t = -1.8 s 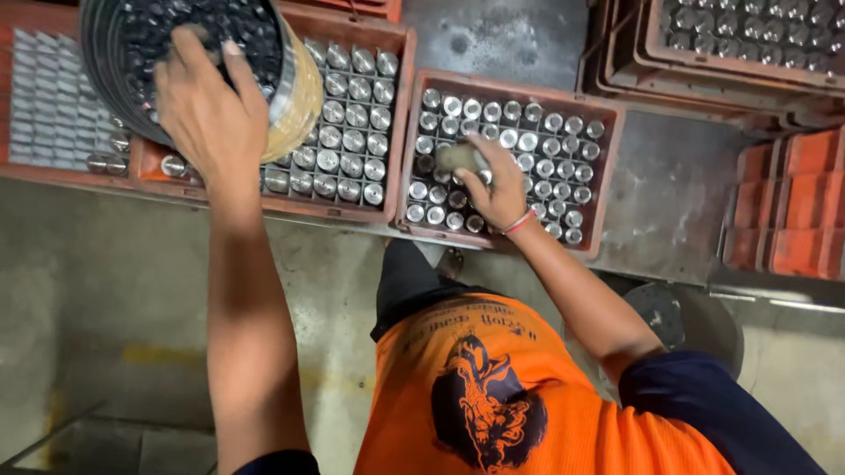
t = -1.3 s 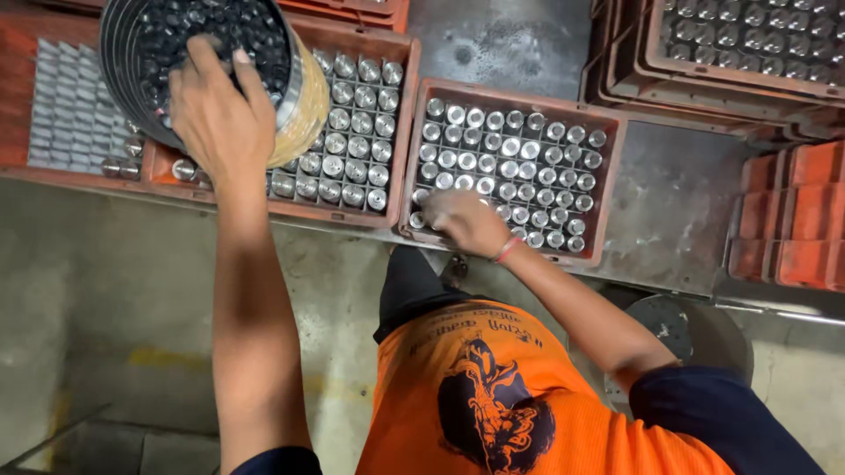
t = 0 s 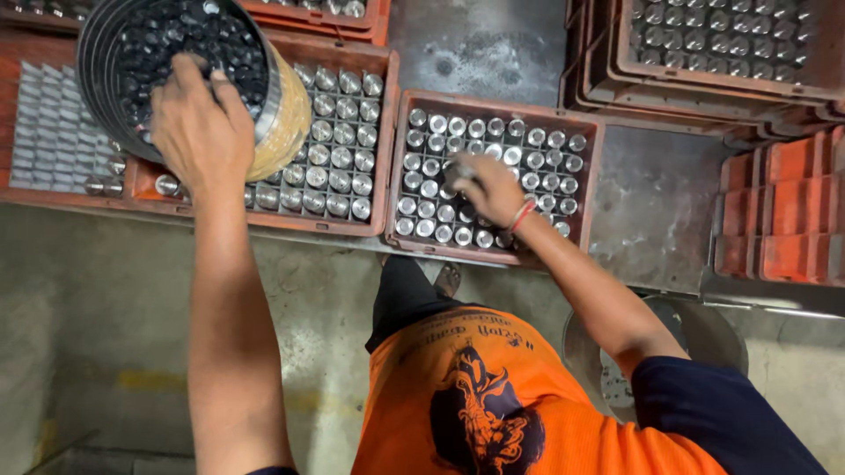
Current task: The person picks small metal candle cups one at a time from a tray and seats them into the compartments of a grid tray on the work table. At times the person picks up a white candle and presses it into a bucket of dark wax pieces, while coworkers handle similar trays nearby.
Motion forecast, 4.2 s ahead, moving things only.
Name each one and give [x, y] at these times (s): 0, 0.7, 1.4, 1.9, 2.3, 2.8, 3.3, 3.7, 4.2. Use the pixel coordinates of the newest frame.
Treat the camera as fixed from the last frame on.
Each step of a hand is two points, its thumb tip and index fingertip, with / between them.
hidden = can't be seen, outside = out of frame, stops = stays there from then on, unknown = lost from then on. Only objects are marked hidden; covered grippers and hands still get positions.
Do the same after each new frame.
white candle-like cylinder: [457, 173] [448, 128] [491, 118] [496, 133] [490, 163] [480, 207] [501, 214] [526, 209] [492, 202]
left hand: [215, 79]/[196, 64] [221, 84]/[203, 66] [216, 86]/[203, 69] [215, 91]/[206, 75] [212, 90]/[205, 74] stops
right hand: [456, 187]/[457, 160] [447, 138]/[449, 104] [483, 120]/[491, 92] [488, 147]/[509, 111] [481, 177]/[488, 154] [475, 214]/[478, 184] [498, 224]/[518, 199] [522, 219]/[542, 196] [489, 209]/[494, 183]

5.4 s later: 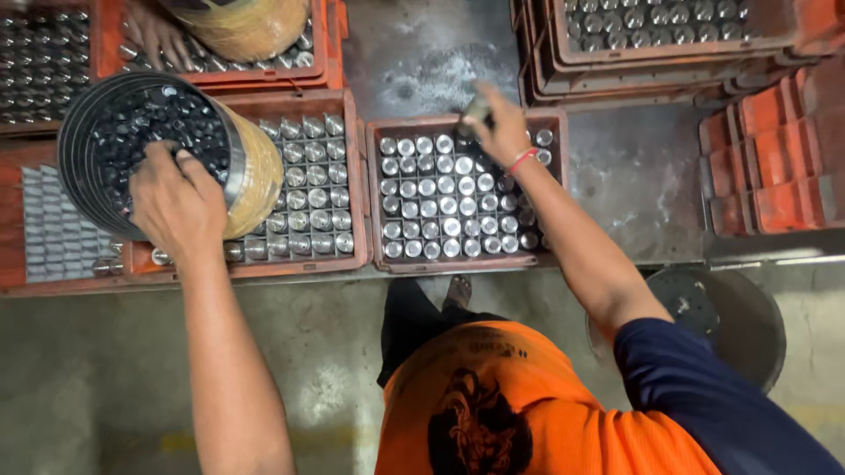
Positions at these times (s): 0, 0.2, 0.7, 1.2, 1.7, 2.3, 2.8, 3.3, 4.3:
white candle-like cylinder: [474, 113] [498, 106] [496, 151] [520, 175] [496, 223] [539, 226] [516, 225] [545, 161] [531, 110]
tape-wrapped bucket of black pieces: [170, 157] [168, 157] [169, 153] [173, 157] [187, 158] [188, 159] [184, 160] [178, 159] [173, 163]
left hand: [183, 156]/[172, 150] [184, 162]/[174, 153] stops
right hand: [466, 124]/[474, 86] [490, 109]/[498, 95] [489, 163]/[495, 126] [515, 186]/[537, 156] [492, 230]/[494, 200] [536, 237]/[557, 211] [515, 233]/[523, 207] [536, 172]/[563, 144] [518, 122]/[542, 86]

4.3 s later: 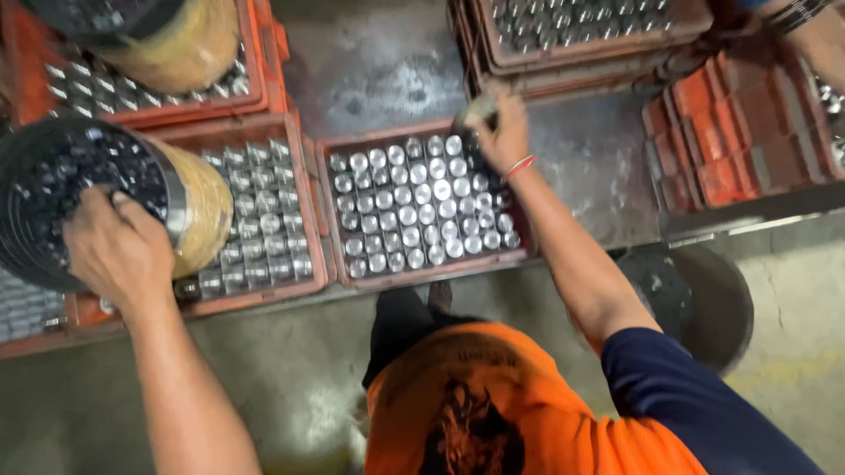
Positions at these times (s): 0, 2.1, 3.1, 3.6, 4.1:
white candle-like cylinder: [477, 113] [532, 222] [520, 175] [522, 135] [502, 123]
tape-wrapped bucket of black pieces: [110, 206] hidden [133, 204] [114, 209] [110, 210]
right hand: [467, 126]/[484, 89] [524, 236]/[550, 212] [517, 190]/[532, 159] [515, 150]/[540, 120] [493, 131]/[512, 95]

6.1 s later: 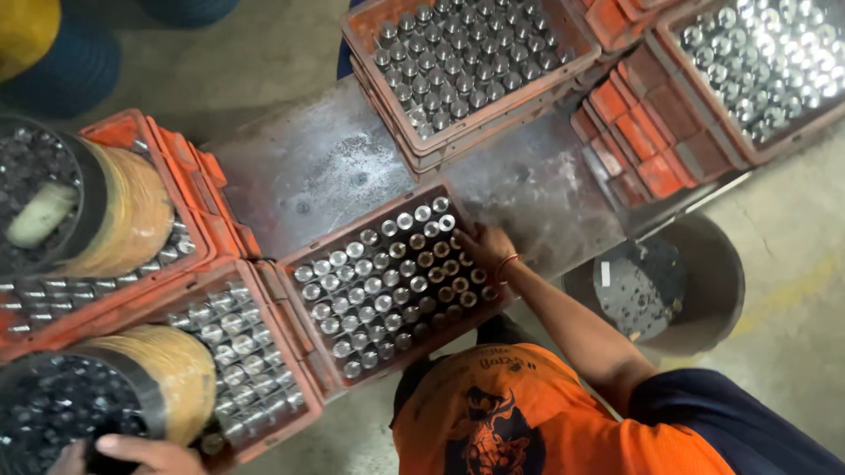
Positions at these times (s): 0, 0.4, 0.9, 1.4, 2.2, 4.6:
tape-wrapped bucket of black pieces: [99, 406] [167, 385] stops
red grid crate of metal cups: [393, 284] [394, 280] [481, 251] [524, 230] [522, 208] [539, 194]
red grid crate of metal cups: [178, 383] [178, 383] [178, 383] [178, 383] [178, 383] [234, 370]
left hand: [118, 443]/[104, 439] [365, 315]/[341, 316] [409, 316]/[403, 310] [438, 264]/[436, 279] [439, 244]/[438, 260] unknown
right hand: [455, 234]/[474, 233] [448, 241]/[463, 242] [532, 204]/[540, 207] [588, 203]/[611, 191] [646, 197]/[614, 218] [339, 342]/[344, 317]

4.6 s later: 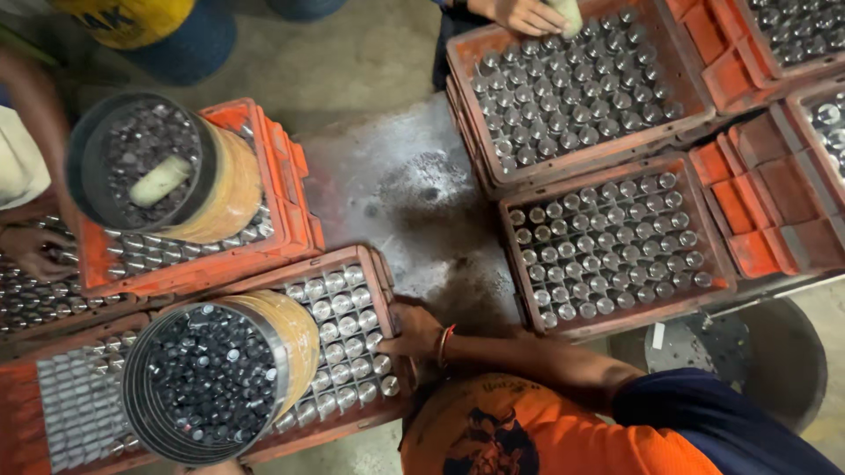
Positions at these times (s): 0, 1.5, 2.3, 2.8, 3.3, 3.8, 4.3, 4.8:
tape-wrapped bucket of black pieces: [218, 379] [334, 333] [333, 329] [303, 196] [343, 155] [344, 169] stops
red grid crate of metal cups: [284, 354] [312, 373] [399, 313] [400, 325] [398, 324] [403, 325] [402, 320] [401, 316]
right hand: [380, 347]/[388, 324] [479, 200]/[526, 150] [485, 259]/[511, 274] [483, 262]/[507, 279] [479, 266]/[502, 284] [478, 268]/[507, 288] [474, 262]/[503, 279] [470, 260]/[498, 279]

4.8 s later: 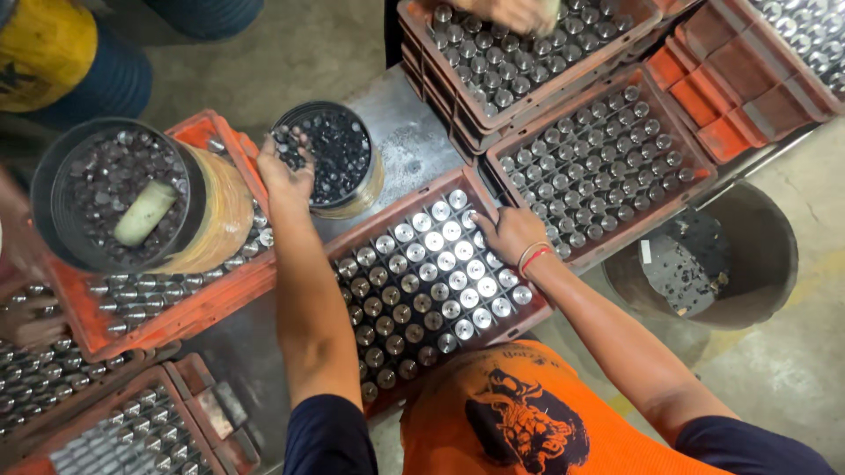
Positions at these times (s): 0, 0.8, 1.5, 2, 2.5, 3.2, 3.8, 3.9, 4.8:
red grid crate of metal cups: [422, 290] [409, 278] [435, 269] stops
handful of small black pieces: [292, 149] [330, 292] [372, 353] [323, 356] [345, 362] [353, 354] [343, 376] [346, 379] [358, 378]
left hand: [266, 120]/[282, 120] [317, 270]/[330, 277] [369, 346]/[384, 348] [316, 340]/[333, 348] [337, 344]/[349, 344] [348, 338]/[360, 340] [331, 352]/[348, 361] [334, 351]/[352, 366] [346, 353]/[374, 367]
right hand: [474, 217]/[503, 230] [461, 208]/[490, 212] [374, 335]/[365, 325] [341, 261]/[333, 258] [325, 273]/[326, 268] [346, 367]/[347, 348] [351, 275]/[345, 267] [350, 267]/[346, 260] [349, 350]/[342, 340]

